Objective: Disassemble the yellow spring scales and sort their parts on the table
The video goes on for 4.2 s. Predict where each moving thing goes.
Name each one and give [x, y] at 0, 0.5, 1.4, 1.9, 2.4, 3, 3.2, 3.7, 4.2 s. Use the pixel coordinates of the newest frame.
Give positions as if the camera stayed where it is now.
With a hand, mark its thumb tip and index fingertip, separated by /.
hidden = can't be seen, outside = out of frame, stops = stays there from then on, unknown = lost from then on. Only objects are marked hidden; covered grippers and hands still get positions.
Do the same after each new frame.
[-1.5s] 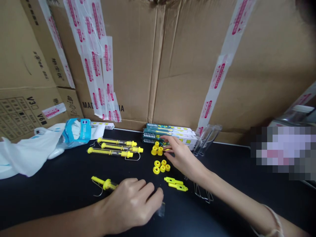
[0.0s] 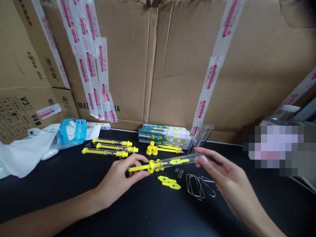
clear plastic tube: [180, 160] [171, 169] [182, 177] [184, 166] [184, 163] stops
yellow rod with spring: [147, 167] [143, 165] [149, 183] [154, 165] [152, 160] [150, 160] [152, 161] stops
flat yellow slotted tab: [179, 161] [179, 171] [185, 177] [186, 167] [183, 163] [181, 165] [186, 165] [187, 166] [188, 164]
yellow ring cap: [152, 167] [142, 165] [154, 182] [158, 165] [158, 161] [154, 161] [155, 161] stops
metal wire hook: [129, 174] [130, 177] [131, 183] [130, 170] [129, 159] [129, 157] [138, 154] [129, 158] hidden
left hand: [146, 170]/[146, 164] [146, 167]/[147, 163] [140, 155]/[141, 154] [143, 156]/[144, 152] [138, 152]/[136, 154] [141, 158]/[137, 151] [142, 159]/[137, 151] [142, 157]/[142, 157] [139, 156]/[140, 151]
right hand: [200, 158]/[195, 149] [192, 166]/[187, 167] [201, 160]/[203, 179] [207, 157]/[203, 172] [207, 155]/[202, 170] [200, 158]/[198, 171] [201, 158]/[197, 170] [200, 158]/[198, 170] [204, 157]/[198, 168]

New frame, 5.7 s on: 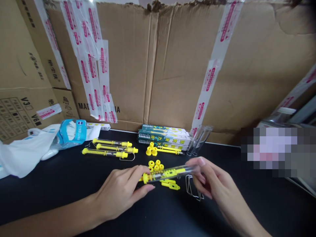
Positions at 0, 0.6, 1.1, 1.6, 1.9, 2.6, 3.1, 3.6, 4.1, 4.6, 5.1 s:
clear plastic tube: [174, 173] [203, 152] [220, 147] [214, 151] [215, 149] [208, 145] stops
yellow rod with spring: [145, 178] [142, 162] [141, 159] [143, 161] [143, 166] [149, 178] [149, 178] [150, 179] [151, 186] [150, 185] [152, 193]
flat yellow slotted tab: [173, 173] [161, 156] [157, 154] [151, 163] [154, 169] [161, 182] [161, 184] [161, 184] [169, 187] [167, 190] [163, 194]
yellow ring cap: [146, 178] [142, 162] [142, 159] [143, 161] [145, 165] [151, 178] [151, 178] [151, 179] [152, 186] [149, 185] hidden
left hand: [151, 185]/[149, 175] [136, 162]/[134, 175] [136, 159]/[140, 168] [138, 162]/[140, 171] [140, 168]/[142, 174] [145, 178]/[146, 182] [145, 179]/[145, 183] [146, 180]/[146, 182] [148, 188]/[148, 185] [153, 190]/[152, 179] [155, 196]/[152, 190]
right hand: [196, 159]/[186, 167] [215, 151]/[207, 146] [231, 140]/[220, 138] [200, 154]/[206, 153] [199, 158]/[205, 151] [198, 160]/[207, 154] [198, 163]/[206, 163] [193, 169]/[207, 179] [167, 191]/[169, 188] [169, 198]/[165, 187] [167, 199]/[158, 197]

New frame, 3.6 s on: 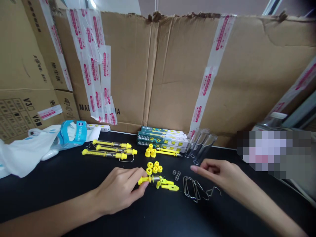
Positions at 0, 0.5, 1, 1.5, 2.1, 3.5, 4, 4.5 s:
yellow rod with spring: [149, 179] [150, 185] [149, 184] [151, 192] [142, 187] [151, 204] [145, 189] [144, 189]
flat yellow slotted tab: [159, 184] [167, 187] [165, 190] [161, 193] [167, 204] [178, 176] [172, 183] [164, 192]
yellow ring cap: [150, 179] [151, 185] [147, 184] hidden hidden hidden [143, 188] [142, 188]
metal wire hook: hidden hidden hidden [125, 166] [125, 165] [121, 169] [116, 167] [117, 167]
left hand: [145, 180]/[145, 182] [147, 188]/[147, 185] [152, 189]/[151, 179] [153, 195]/[151, 190] [153, 192]/[152, 187] [157, 208]/[152, 201] [152, 193]/[149, 190] [151, 193]/[149, 190]
right hand: [190, 170]/[203, 180] [165, 191]/[167, 188] [167, 197]/[164, 187] [165, 198]/[157, 197] [166, 189]/[165, 216] [178, 173]/[175, 183] [169, 183]/[172, 183] [167, 195]/[159, 193]

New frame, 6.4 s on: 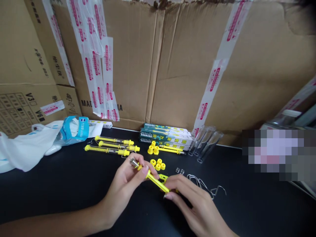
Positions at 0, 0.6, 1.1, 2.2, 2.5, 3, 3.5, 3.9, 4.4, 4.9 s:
yellow rod with spring: [151, 176] [157, 172] [162, 175] [154, 189] [150, 191] [153, 196] [154, 197] [153, 193] [153, 191] [154, 188]
metal wire hook: [163, 190] [179, 178] [187, 189] [168, 193] [165, 194] [163, 199] [159, 199] [158, 197] [157, 193] [158, 189]
left hand: [149, 166]/[144, 168] [152, 166]/[152, 164] [152, 166]/[151, 159] [160, 198]/[166, 190] [161, 191]/[163, 185] [157, 197]/[167, 170] [145, 206]/[169, 183] [143, 197]/[162, 184] [147, 190]/[164, 177] [146, 191]/[163, 176]
right hand: [169, 193]/[164, 196] [178, 182]/[173, 174] [182, 184]/[179, 184] [173, 185]/[172, 180] [164, 211]/[161, 177] [164, 209]/[164, 174] [165, 209]/[160, 180] [161, 209]/[157, 180] [160, 203]/[157, 171] [161, 200]/[162, 186]

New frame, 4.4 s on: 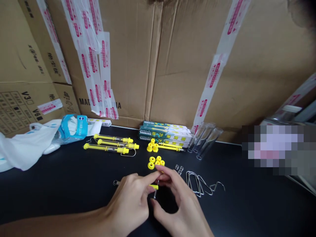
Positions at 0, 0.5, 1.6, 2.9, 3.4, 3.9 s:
yellow rod with spring: [153, 187] [153, 185] [156, 190] [150, 174] [152, 176] [153, 175]
metal wire hook: [157, 190] [157, 186] [159, 187] [207, 177] [204, 179] [210, 180]
metal wire hook: [217, 187] [217, 187] [217, 187] hidden [207, 187] [211, 184]
left hand: [146, 187]/[163, 174] [145, 187]/[163, 173] [154, 197]/[165, 182] [153, 175]/[156, 178] [156, 175]/[153, 186] [156, 176]/[151, 189]
right hand: [159, 199]/[155, 168] [160, 196]/[161, 182] [155, 196]/[153, 220] [213, 184]/[215, 182] [205, 182]/[200, 170] [212, 178]/[217, 175]

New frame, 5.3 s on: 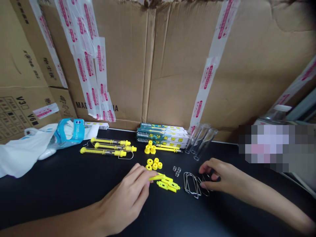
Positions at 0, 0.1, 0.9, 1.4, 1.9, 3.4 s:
yellow rod with spring: [154, 178] [154, 177] [160, 189] [161, 189] [144, 155] [179, 152]
yellow ring cap: hidden hidden [148, 186] [164, 189] [177, 166] [148, 185]
metal wire hook: [205, 182] [205, 182] [211, 185] [211, 185] hidden hidden
left hand: [147, 181]/[162, 178] [147, 181]/[162, 177] [151, 190]/[163, 173] [157, 195]/[161, 187] [137, 152]/[138, 155] [156, 191]/[154, 180]
right hand: [203, 183]/[200, 175] [204, 182]/[201, 177] [161, 197]/[156, 179] [160, 199]/[159, 184] [176, 171]/[174, 160] [184, 155]/[181, 153]

